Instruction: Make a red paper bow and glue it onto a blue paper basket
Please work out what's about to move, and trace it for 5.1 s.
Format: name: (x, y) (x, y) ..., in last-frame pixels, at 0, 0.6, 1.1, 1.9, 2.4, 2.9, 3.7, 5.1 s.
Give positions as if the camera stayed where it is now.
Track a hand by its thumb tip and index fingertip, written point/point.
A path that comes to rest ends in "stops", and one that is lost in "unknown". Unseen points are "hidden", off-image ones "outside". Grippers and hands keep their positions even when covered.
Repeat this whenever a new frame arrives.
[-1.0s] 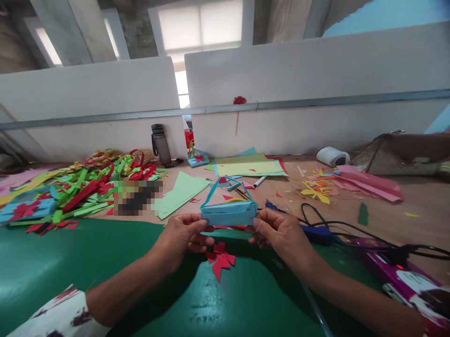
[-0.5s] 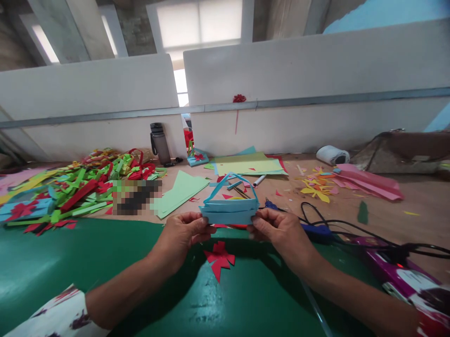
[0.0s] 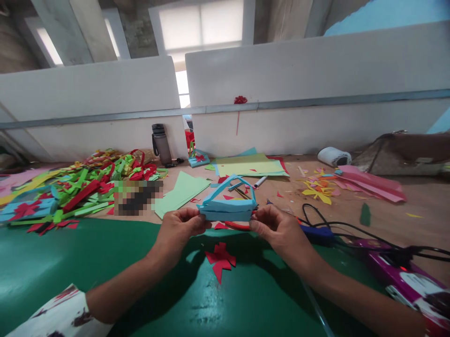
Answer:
blue paper basket: (228, 210) (240, 228) (241, 231) (241, 238) (240, 240) (230, 225) (228, 223) (228, 215)
left hand: (212, 216)/(206, 219) (223, 229)/(218, 233) (224, 233)/(224, 237) (221, 239)/(223, 247) (224, 245)/(229, 253) (212, 218)/(204, 221) (211, 216)/(204, 221) (203, 222)/(202, 229)
right hand: (247, 221)/(254, 220) (249, 216)/(247, 220) (247, 233)/(243, 226) (243, 252)/(238, 234) (245, 244)/(235, 236) (262, 211)/(255, 201) (255, 227)/(242, 209) (250, 222)/(247, 218)

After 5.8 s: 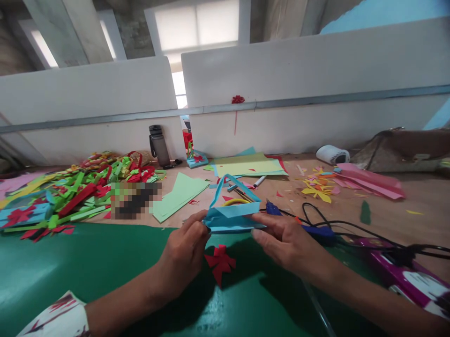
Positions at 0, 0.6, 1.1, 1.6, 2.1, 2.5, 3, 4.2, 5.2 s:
blue paper basket: (233, 217) (240, 227) (246, 230) (240, 233) (243, 232) (240, 228) (238, 228) (235, 234) (232, 235)
left hand: (205, 233)/(209, 243) (220, 247)/(224, 255) (226, 256)/(234, 257) (223, 243)/(237, 242) (223, 244)/(238, 243) (222, 250)/(228, 221) (221, 241)/(221, 207) (212, 234)/(212, 242) (211, 236)/(209, 245)
right hand: (251, 230)/(241, 226) (251, 244)/(244, 244) (233, 251)/(235, 258) (232, 251)/(232, 266) (239, 250)/(230, 251) (248, 249)/(229, 247) (238, 245)/(221, 230) (255, 223)/(243, 215) (248, 228)/(240, 228)

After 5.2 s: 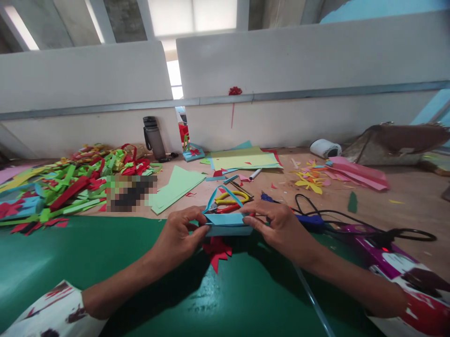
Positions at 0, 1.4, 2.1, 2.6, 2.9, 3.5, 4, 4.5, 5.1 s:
left hand: (208, 225)/(206, 233) (208, 223)/(208, 227) (212, 230)/(220, 221) (213, 228)/(221, 224) (214, 227)/(219, 228) (216, 223)/(223, 227) (216, 226)/(223, 230) (216, 224)/(221, 231) (216, 228)/(224, 233)
right hand: (244, 217)/(236, 217) (243, 222)/(239, 223) (239, 227)/(237, 221) (240, 225)/(236, 220) (241, 226)/(234, 221) (239, 226)/(228, 222) (239, 219)/(235, 225) (238, 220)/(240, 228) (240, 216)/(239, 221)

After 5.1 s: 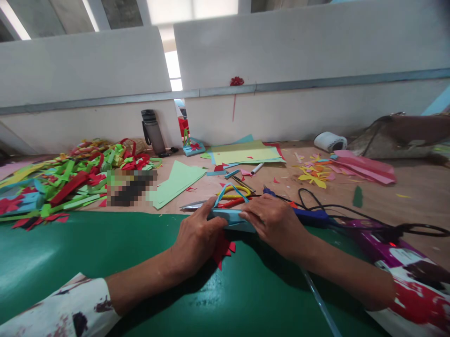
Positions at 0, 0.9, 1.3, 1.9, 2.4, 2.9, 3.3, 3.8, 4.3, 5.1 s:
left hand: (217, 224)/(226, 228) (211, 220)/(212, 208) (210, 219)/(214, 215) (211, 226)/(215, 224) (222, 226)/(228, 229) (230, 223)/(235, 227) (230, 224)/(237, 228) (230, 224)/(233, 231) (225, 222)/(239, 217) (226, 223)/(239, 217)
right hand: (242, 211)/(241, 216) (252, 215)/(244, 220) (248, 213)/(246, 220) (248, 214)/(245, 221) (249, 214)/(247, 224) (250, 216)/(242, 221) (265, 223)/(235, 221) (253, 221)/(246, 224) (252, 217)/(246, 223) (253, 215)/(250, 217)

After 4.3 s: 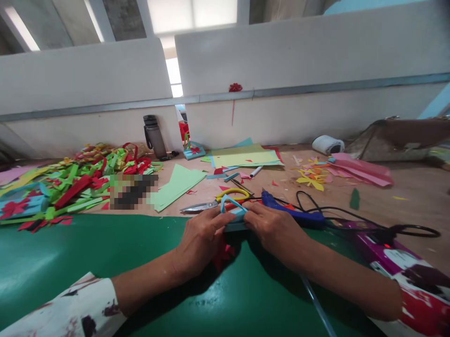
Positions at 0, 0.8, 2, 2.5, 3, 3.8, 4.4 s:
blue paper basket: (235, 219) (236, 219) (233, 221) (227, 221) (228, 221) (225, 223) (213, 222)
blue hot glue gun: (288, 213) (288, 213) (288, 213) (288, 213) (288, 213) (288, 213) (281, 226)
left hand: (224, 223)/(237, 218) (224, 225)/(237, 219) (222, 223)/(233, 216) (216, 218)/(220, 213) (218, 220)/(224, 218) (231, 224)/(234, 221) (211, 212)/(232, 208)
right hand: (250, 219)/(244, 225) (251, 217)/(247, 219) (251, 221)/(244, 226) (251, 220)/(245, 226) (250, 220)/(244, 226) (251, 215)/(243, 222) (269, 205)/(254, 199)

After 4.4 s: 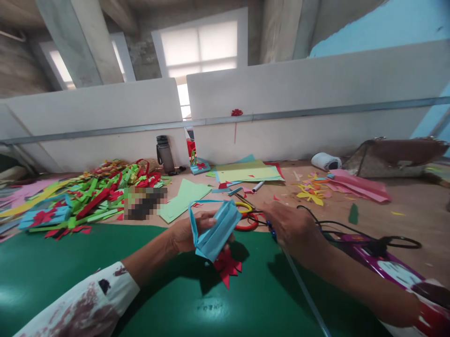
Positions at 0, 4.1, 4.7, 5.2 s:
blue hot glue gun: (274, 233) (262, 245) stops
left hand: (216, 221)/(235, 219) (215, 212)/(233, 218) stops
right hand: (266, 216)/(253, 210) (260, 257)/(248, 227) stops

